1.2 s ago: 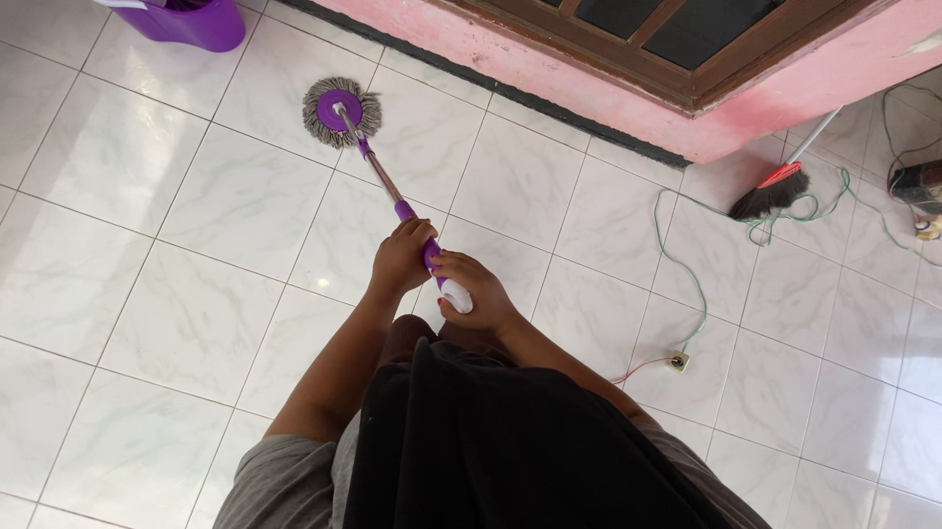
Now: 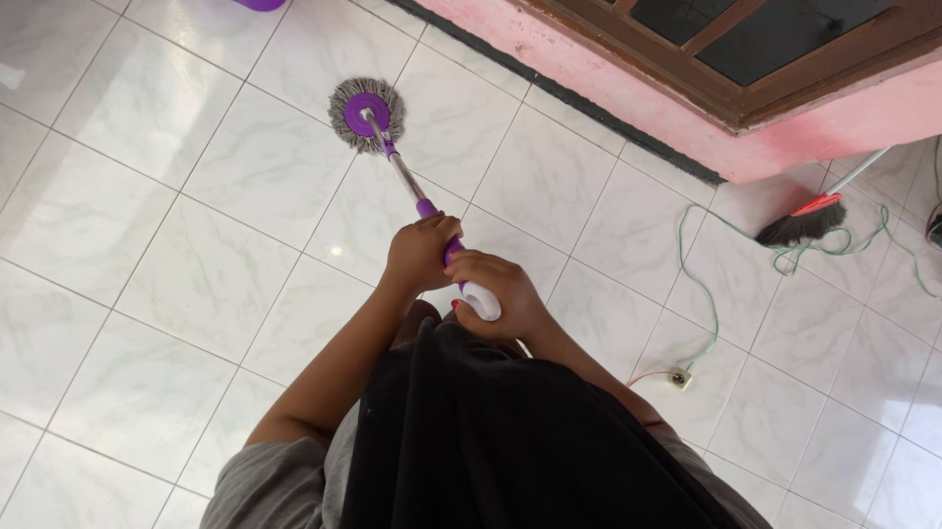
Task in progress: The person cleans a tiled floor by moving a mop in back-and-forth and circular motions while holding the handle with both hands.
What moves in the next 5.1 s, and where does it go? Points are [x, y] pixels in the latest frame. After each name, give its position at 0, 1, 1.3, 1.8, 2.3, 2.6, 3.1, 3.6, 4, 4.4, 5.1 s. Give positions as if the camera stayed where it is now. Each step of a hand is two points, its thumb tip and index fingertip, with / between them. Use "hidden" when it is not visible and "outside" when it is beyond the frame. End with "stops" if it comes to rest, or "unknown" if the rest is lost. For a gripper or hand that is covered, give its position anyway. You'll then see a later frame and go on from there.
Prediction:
purple spin mop: [409, 182] [413, 207] [395, 195] [397, 206] [411, 212] [406, 199] [405, 209] [419, 213] [418, 196] [421, 203] [456, 192]
left hand: [464, 254]/[455, 233] [471, 273]/[465, 252] [460, 259]/[452, 241] [466, 265]/[456, 248] [480, 276]/[473, 260] [479, 267]/[469, 253] [479, 273]/[472, 259] [497, 278]/[496, 258] [485, 266]/[479, 252] [493, 274]/[491, 252] [517, 262]/[506, 244]
right hand: [462, 306]/[453, 274] [479, 309]/[473, 284] [458, 308]/[450, 277] [465, 306]/[459, 278] [495, 312]/[491, 287] [487, 311]/[485, 289] [478, 319]/[477, 295] [507, 310]/[506, 295] [477, 301]/[480, 278] [492, 306]/[495, 283] [512, 285]/[512, 259]

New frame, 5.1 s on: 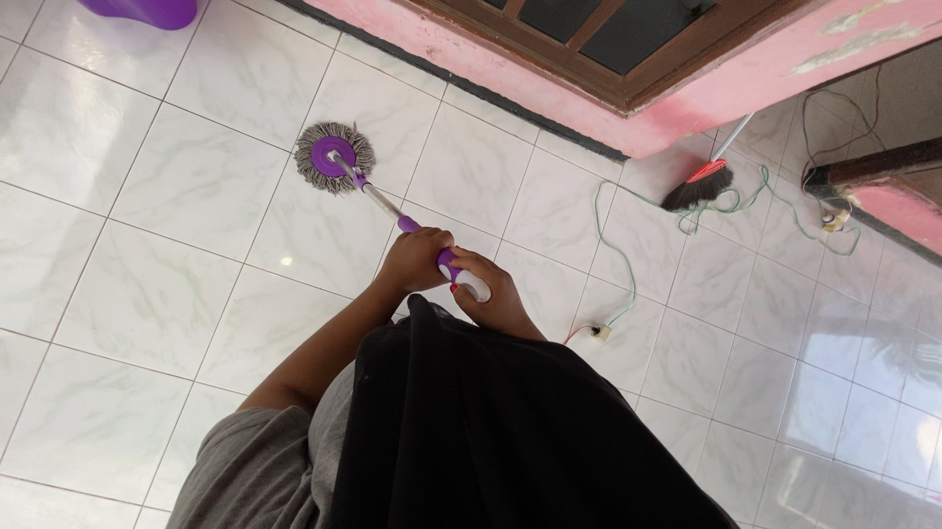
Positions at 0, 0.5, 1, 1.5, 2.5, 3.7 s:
purple spin mop: [389, 206] [370, 176] [253, 145] [167, 93] outside [188, 11]
left hand: [457, 267]/[444, 252] [440, 238]/[430, 224] [339, 187]/[331, 164] [295, 111]/[277, 99] [127, 15]/[112, 11] outside
right hand: [452, 288]/[449, 263] [442, 264]/[432, 235] [335, 200]/[315, 174] [259, 98]/[251, 83] outside outside

